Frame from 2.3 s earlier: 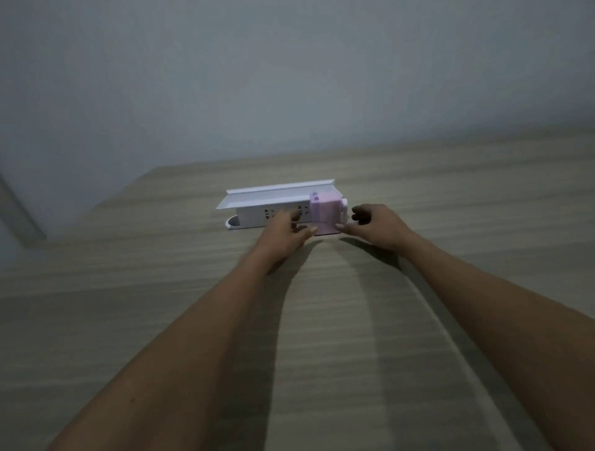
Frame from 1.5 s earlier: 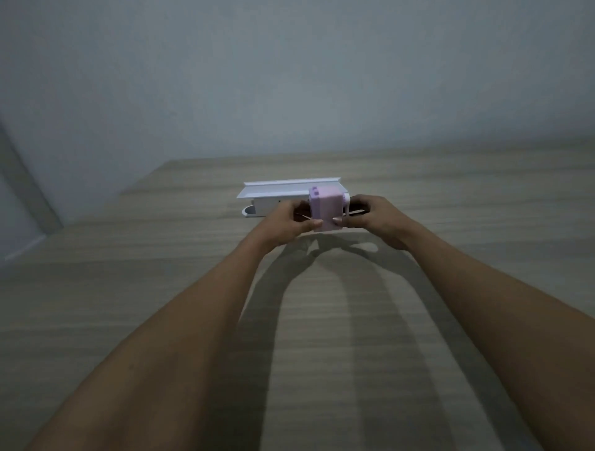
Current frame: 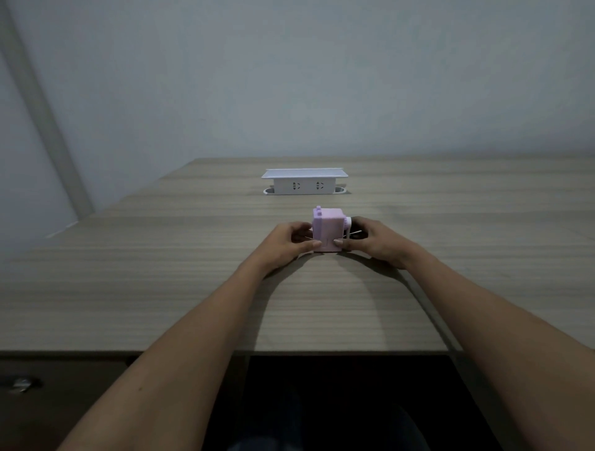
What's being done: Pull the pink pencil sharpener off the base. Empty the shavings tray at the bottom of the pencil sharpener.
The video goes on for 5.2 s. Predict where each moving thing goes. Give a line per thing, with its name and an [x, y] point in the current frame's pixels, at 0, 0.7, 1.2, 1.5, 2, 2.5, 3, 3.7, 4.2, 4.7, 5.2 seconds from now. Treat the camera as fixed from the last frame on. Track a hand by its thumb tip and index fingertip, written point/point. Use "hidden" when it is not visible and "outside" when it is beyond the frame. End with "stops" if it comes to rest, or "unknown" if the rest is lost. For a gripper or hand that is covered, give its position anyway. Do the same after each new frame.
pink shavings tray: [318, 245] [288, 237] [298, 197] [344, 177] [482, 177] outside outside outside outside outside outside
left hand: [316, 245]/[314, 229] [278, 246]/[270, 225] [286, 205]/[278, 186] [332, 187]/[320, 164] [474, 184]/[460, 174] outside outside outside outside outside outside
right hand: [337, 243]/[337, 228] [339, 247]/[339, 232] [348, 203]/[353, 181] [361, 181]/[362, 164] [506, 184]/[496, 171] outside outside outside outside outside outside

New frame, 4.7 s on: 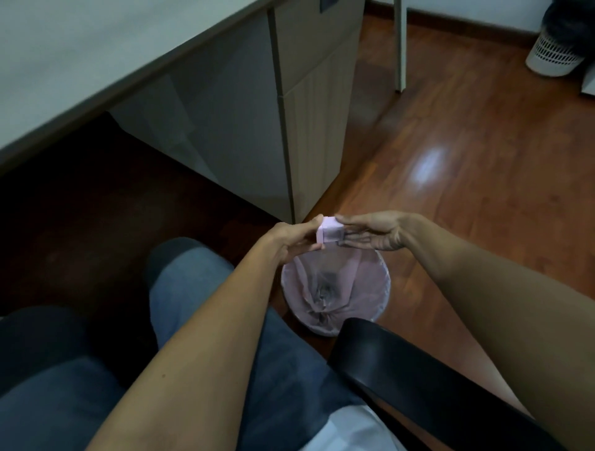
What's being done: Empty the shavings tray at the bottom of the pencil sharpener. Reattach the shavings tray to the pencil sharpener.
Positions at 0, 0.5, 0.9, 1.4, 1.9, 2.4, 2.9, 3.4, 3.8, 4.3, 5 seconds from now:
pink shavings tray: [330, 231] [313, 188] [304, 103] outside outside hidden outside outside outside hidden hidden
left hand: [324, 221]/[322, 233] [304, 210]/[301, 185] [298, 131]/[292, 99] outside outside unknown
right hand: [340, 221]/[336, 227] [332, 208]/[323, 184] [325, 128]/[315, 96] outside outside outside outside outside outside outside outside

